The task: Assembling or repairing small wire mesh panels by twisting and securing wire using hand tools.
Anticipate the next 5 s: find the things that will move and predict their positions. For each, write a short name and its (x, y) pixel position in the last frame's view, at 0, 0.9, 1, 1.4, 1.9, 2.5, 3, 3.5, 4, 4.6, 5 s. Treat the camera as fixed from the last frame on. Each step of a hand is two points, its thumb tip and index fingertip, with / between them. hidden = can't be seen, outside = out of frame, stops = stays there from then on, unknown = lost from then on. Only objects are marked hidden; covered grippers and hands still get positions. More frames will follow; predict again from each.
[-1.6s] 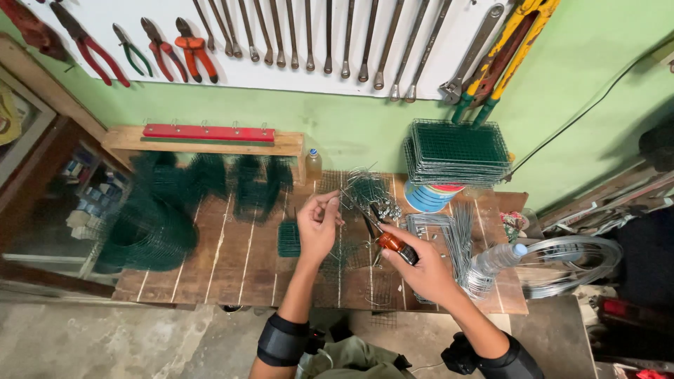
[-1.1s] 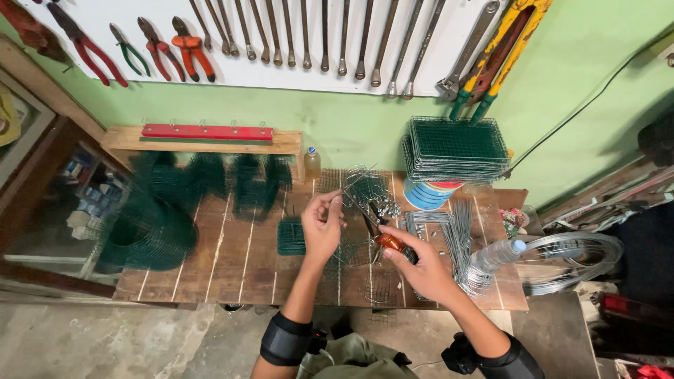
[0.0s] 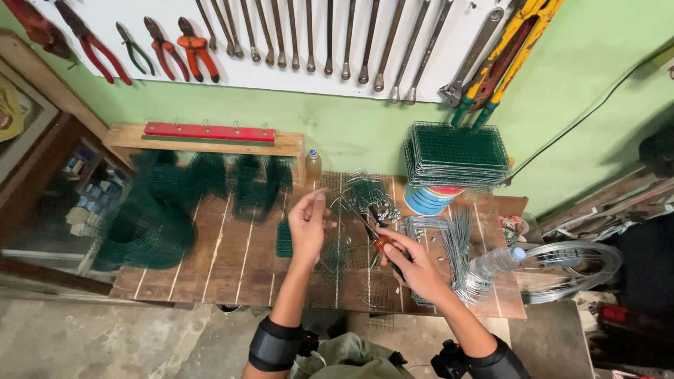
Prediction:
orange-and-black handled screwdriver: (379, 240) (377, 240) (377, 240) (374, 240) (373, 236) (372, 239) (373, 234) (370, 235) (369, 218) (372, 200) (364, 204)
small wire-framed mesh panel: (332, 202) (331, 203) (332, 203) (330, 202) (329, 202) (332, 204) (333, 202) (330, 205) (322, 213) (305, 209) (298, 209)
left hand: (322, 197)/(328, 190) (329, 201)/(332, 197) (329, 200)/(332, 196) (327, 200)/(327, 198) (328, 199)/(327, 197) (330, 197)/(331, 196) (330, 193)/(331, 191) (329, 192)/(328, 189) (323, 186)/(324, 182) (321, 174)/(320, 175) (302, 170)/(308, 165)
right hand: (387, 248)/(377, 230) (383, 248)/(373, 230) (383, 248)/(374, 230) (384, 247)/(370, 230) (382, 245)/(370, 226) (378, 249)/(364, 227) (379, 241)/(366, 220) (367, 245)/(359, 216) (393, 256)/(358, 207) (396, 224)/(371, 178) (372, 219)/(365, 180)

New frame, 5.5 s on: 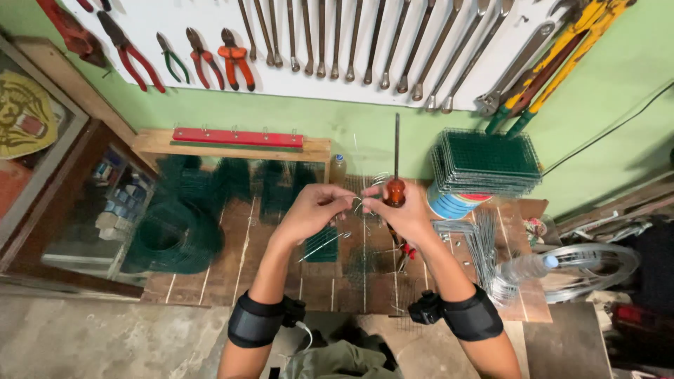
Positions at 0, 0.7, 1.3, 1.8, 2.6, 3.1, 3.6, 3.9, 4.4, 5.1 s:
orange-and-black handled screwdriver: (396, 181) (418, 181) (397, 186) (386, 189) (389, 180) (394, 210) (406, 205) (411, 199) (407, 194) (387, 196)
small wire-framed mesh panel: (326, 226) (333, 200) (315, 198) (295, 213) (312, 216) (296, 191) (304, 186) (312, 188) (317, 194) (304, 195)
left hand: (349, 201)/(354, 203) (317, 197)/(333, 197) (336, 214)/(287, 167) (338, 198)/(315, 172) (357, 194)/(354, 187) (349, 170)/(342, 161) (356, 164)/(348, 156) (363, 161)/(356, 153) (359, 166)/(354, 160) (348, 167)/(344, 162)
right hand: (370, 202)/(389, 202) (385, 193)/(402, 192) (364, 195)/(379, 195) (358, 196)/(359, 191) (368, 188)/(369, 185) (395, 232)/(393, 200) (406, 225)/(404, 189) (412, 217)/(409, 186) (408, 219)/(405, 182) (396, 223)/(385, 185)

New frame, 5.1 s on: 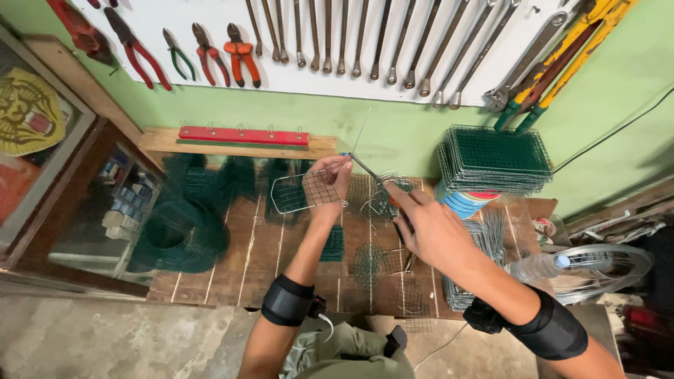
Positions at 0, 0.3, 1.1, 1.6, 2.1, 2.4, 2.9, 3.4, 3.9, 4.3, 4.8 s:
orange-and-black handled screwdriver: (390, 192) (379, 198) (362, 214) (367, 215) (370, 220) (374, 219) (375, 217) (371, 219) (370, 217) (378, 210) (380, 209)
small wire-framed mesh panel: (305, 192) (299, 202) (290, 208) (283, 208) (283, 207) (289, 204) (292, 211) (292, 213) (288, 210) (286, 203) (298, 202)
left hand: (349, 163)/(345, 158) (340, 163)/(335, 161) (330, 168)/(324, 168) (324, 165)/(317, 165) (328, 167)/(319, 167) (333, 167)/(325, 166) (332, 166)/(324, 167) (331, 167)/(324, 168) (329, 168)/(324, 171) (332, 169)/(329, 168) (342, 178)/(339, 178)
right hand: (399, 218)/(388, 180) (387, 222)/(374, 186) (372, 223)/(358, 200) (381, 222)/(364, 199) (385, 228)/(366, 201) (392, 225)/(373, 200) (391, 225)/(370, 201) (385, 225)/(367, 202) (374, 231)/(366, 203) (385, 233)/(366, 193) (417, 249)/(369, 199)

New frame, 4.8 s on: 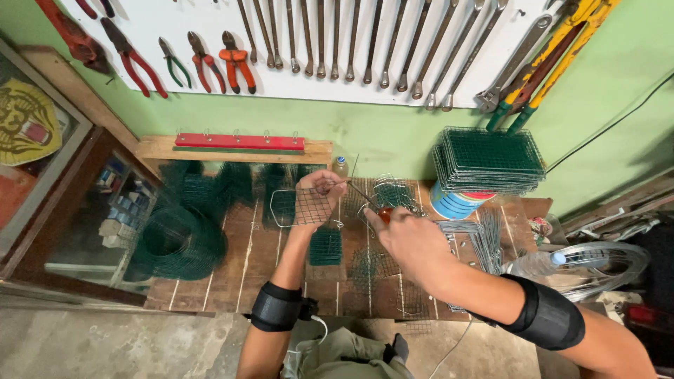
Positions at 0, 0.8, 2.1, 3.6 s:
orange-and-black handled screwdriver: (382, 213) (424, 213) (478, 174) (482, 188)
small wire-framed mesh panel: (301, 207) (307, 210) (384, 191) (385, 201)
left hand: (344, 184)/(341, 183) (355, 178)/(348, 171) (429, 194)/(419, 180) (397, 196)/(403, 182)
right hand: (420, 251)/(371, 202) (426, 231)/(429, 220) (446, 189)/(460, 189) (443, 205)/(460, 202)

